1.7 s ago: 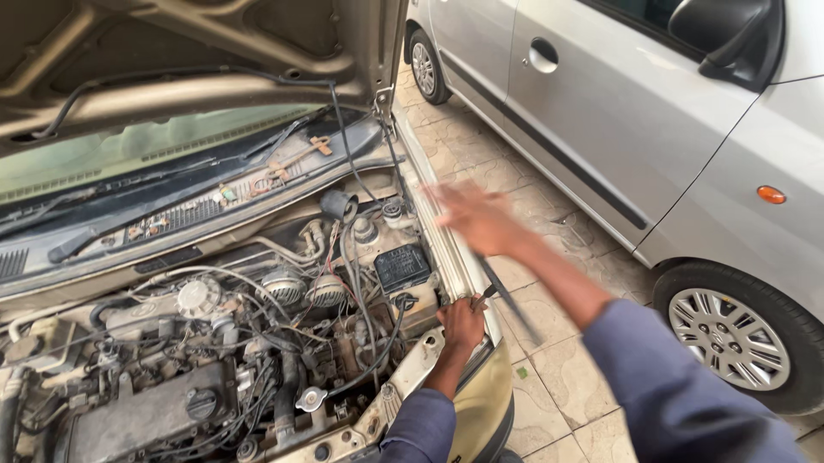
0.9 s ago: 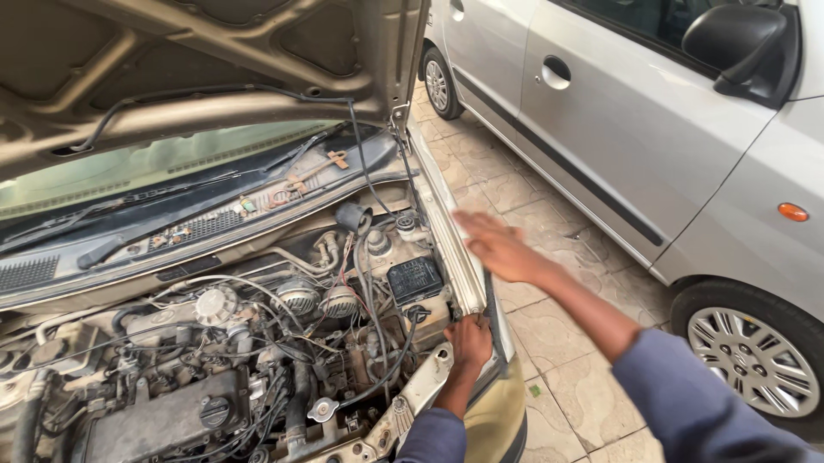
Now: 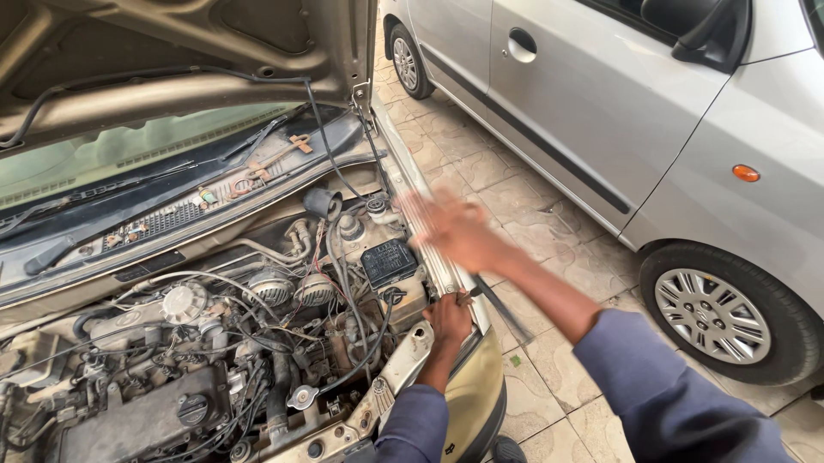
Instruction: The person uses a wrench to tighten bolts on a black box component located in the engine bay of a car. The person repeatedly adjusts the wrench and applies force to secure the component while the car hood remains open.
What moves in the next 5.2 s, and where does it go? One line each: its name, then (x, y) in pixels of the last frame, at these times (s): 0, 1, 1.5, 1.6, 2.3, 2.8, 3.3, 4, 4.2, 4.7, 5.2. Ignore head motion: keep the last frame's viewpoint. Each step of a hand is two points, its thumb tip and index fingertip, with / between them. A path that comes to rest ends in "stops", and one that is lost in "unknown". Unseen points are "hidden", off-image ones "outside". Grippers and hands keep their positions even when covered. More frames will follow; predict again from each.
T-handle socket wrench: (484, 288) (432, 285) (474, 288) (474, 287) (480, 276) (430, 292) (471, 291) (465, 270) (461, 296) (448, 302) (431, 295)
left hand: (466, 292)/(470, 300) (458, 287)/(470, 299) (469, 284)/(465, 280) (467, 283)/(461, 275) (466, 277)/(476, 285) (455, 282)/(464, 283) (464, 287)/(472, 288) (473, 293)/(480, 282) (466, 291)/(474, 287) (464, 287)/(479, 294) (463, 294)/(472, 305)
right hand: (410, 232)/(393, 199) (481, 285)/(457, 246) (400, 385)/(347, 367) (370, 352)/(325, 329) (464, 406)/(416, 394) (390, 253)/(371, 236) (424, 413)/(372, 405) (470, 388)/(431, 375) (407, 409)/(361, 410) (445, 264)/(410, 231) (410, 422)/(360, 414)

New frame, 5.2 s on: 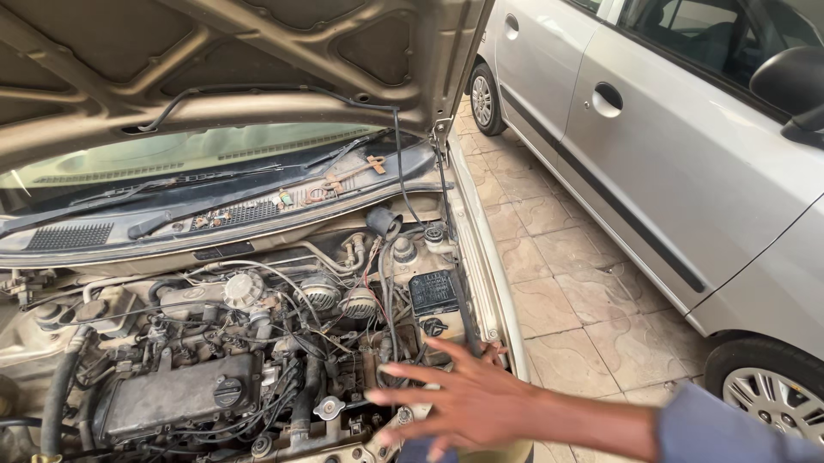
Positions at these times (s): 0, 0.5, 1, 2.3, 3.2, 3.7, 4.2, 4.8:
T-handle socket wrench: (471, 334) (480, 337) (489, 339) (508, 311) (469, 331) (478, 319) stops
left hand: (503, 340)/(511, 354) (505, 338)/(509, 354) (504, 340)/(511, 359) (507, 329)/(513, 348) (497, 326)/(508, 350) (505, 326)/(509, 325) (494, 327)/(502, 344) (503, 333)/(513, 342)
right hand: outside/(381, 441) (381, 365)/(357, 334) (493, 318)/(463, 276) (485, 373)/(453, 329) (411, 273)/(399, 270) (450, 416)/(403, 383) (463, 279)/(439, 247) (426, 291)/(408, 261)

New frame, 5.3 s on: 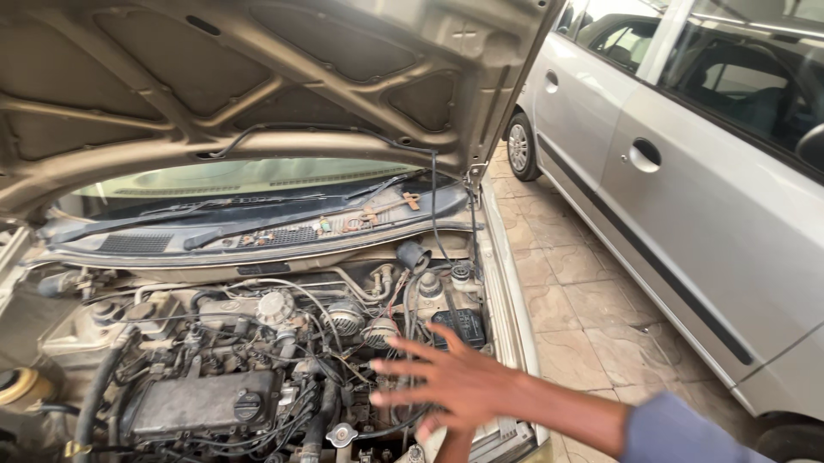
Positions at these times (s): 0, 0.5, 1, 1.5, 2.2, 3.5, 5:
T-handle socket wrench: hidden hidden hidden (490, 383) (517, 375) (552, 377) (502, 362)
left hand: (499, 352)/(506, 351) (515, 379)/(523, 390) (515, 364)/(522, 362) (513, 379)/(518, 392) (517, 373)/(525, 381) (537, 389)/(539, 404) (490, 310)/(510, 333)
right hand: (417, 438)/(373, 400) (394, 408)/(371, 376) (470, 445)/(419, 388) (419, 343)/(405, 316) (398, 427)/(367, 387) (461, 337)/(443, 309) (517, 390)/(514, 329)

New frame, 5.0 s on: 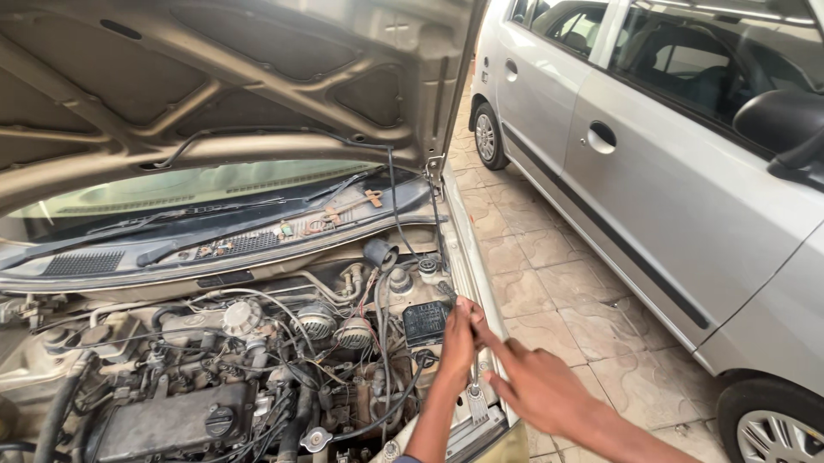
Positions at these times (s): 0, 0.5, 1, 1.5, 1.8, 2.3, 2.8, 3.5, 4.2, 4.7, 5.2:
T-handle socket wrench: (474, 350) (478, 348) (494, 333) (498, 337) (491, 328) (507, 331) (489, 341) (490, 324) (480, 348) (469, 319) (482, 338)
left hand: (460, 300)/(481, 321) (465, 293)/(489, 307) (506, 322)/(512, 320) (522, 357)/(499, 324) (497, 324)/(494, 323) (512, 336)/(516, 337) (512, 341)/(507, 335) (502, 329)/(503, 340) (501, 364)/(494, 354) (479, 361)/(486, 360) (492, 360)/(491, 364)
right hand: (488, 375)/(482, 316) (527, 401)/(477, 391) (478, 397)/(483, 367) (435, 344)/(462, 333) (493, 314)/(446, 330) (514, 335)/(479, 324) (496, 342)/(508, 324) (504, 313)/(474, 336) (457, 319)/(452, 300) (502, 294)/(466, 319) (475, 334)/(493, 306)

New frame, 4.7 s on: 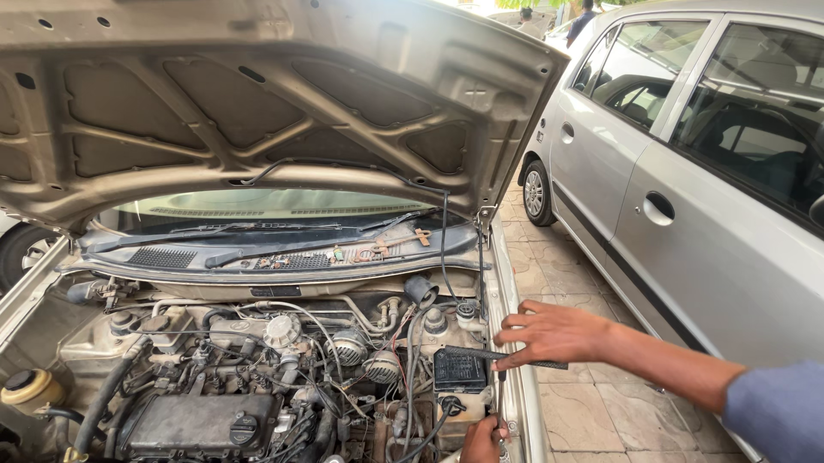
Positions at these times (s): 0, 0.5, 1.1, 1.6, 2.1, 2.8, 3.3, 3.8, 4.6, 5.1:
T-handle socket wrench: (501, 373) (512, 396) (497, 375) (501, 375) (515, 407) (512, 389) (490, 379) (527, 401) (495, 386) (500, 378)
left hand: (506, 421)/(512, 421) (519, 422)/(518, 427) (508, 400)/(513, 413) (518, 394)/(521, 411) (525, 414)/(527, 427) (526, 400)/(529, 404) (505, 398)/(509, 407) (521, 402)/(526, 405) (513, 409)/(522, 416) (511, 405)/(516, 405)
right hand: (539, 352)/(498, 372) (505, 389)/(528, 364) (522, 370)/(477, 383) (532, 359)/(493, 369) (486, 392)/(509, 373) (529, 405)/(493, 354) (514, 353)/(470, 362) (529, 400)/(532, 376) (546, 340)/(499, 388) (535, 343)/(503, 386)

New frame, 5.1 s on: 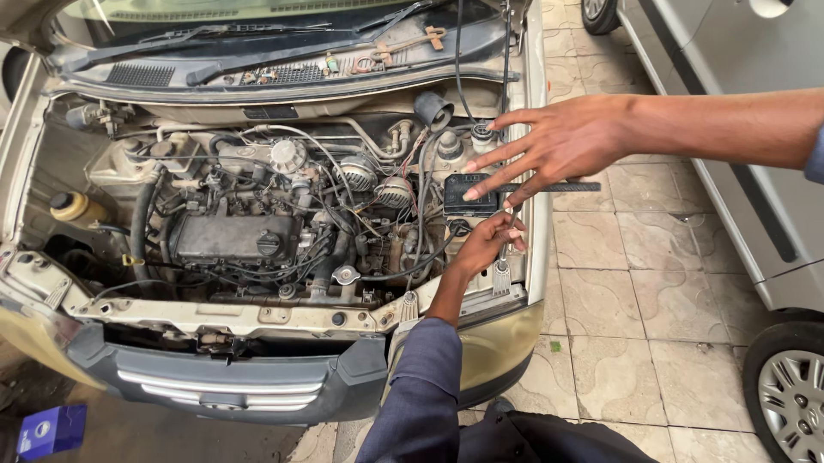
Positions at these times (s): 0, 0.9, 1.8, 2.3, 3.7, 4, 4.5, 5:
T-handle socket wrench: (512, 203) (520, 213) (527, 209) (530, 216) (555, 209) (561, 213) (553, 223) (535, 217)
left hand: (522, 228)/(527, 229) (517, 222)/(529, 224) (534, 225)/(534, 207) (475, 179)/(491, 178) (517, 149)/(533, 151) (531, 216)/(550, 192) (538, 193)/(540, 196) (539, 174)/(544, 169)
right hand: (555, 166)/(512, 210) (536, 236)/(509, 163) (513, 219)/(559, 203) (506, 211)/(553, 204) (550, 200)/(572, 211) (560, 212)/(587, 217) (554, 217)/(597, 239) (541, 206)/(542, 231)

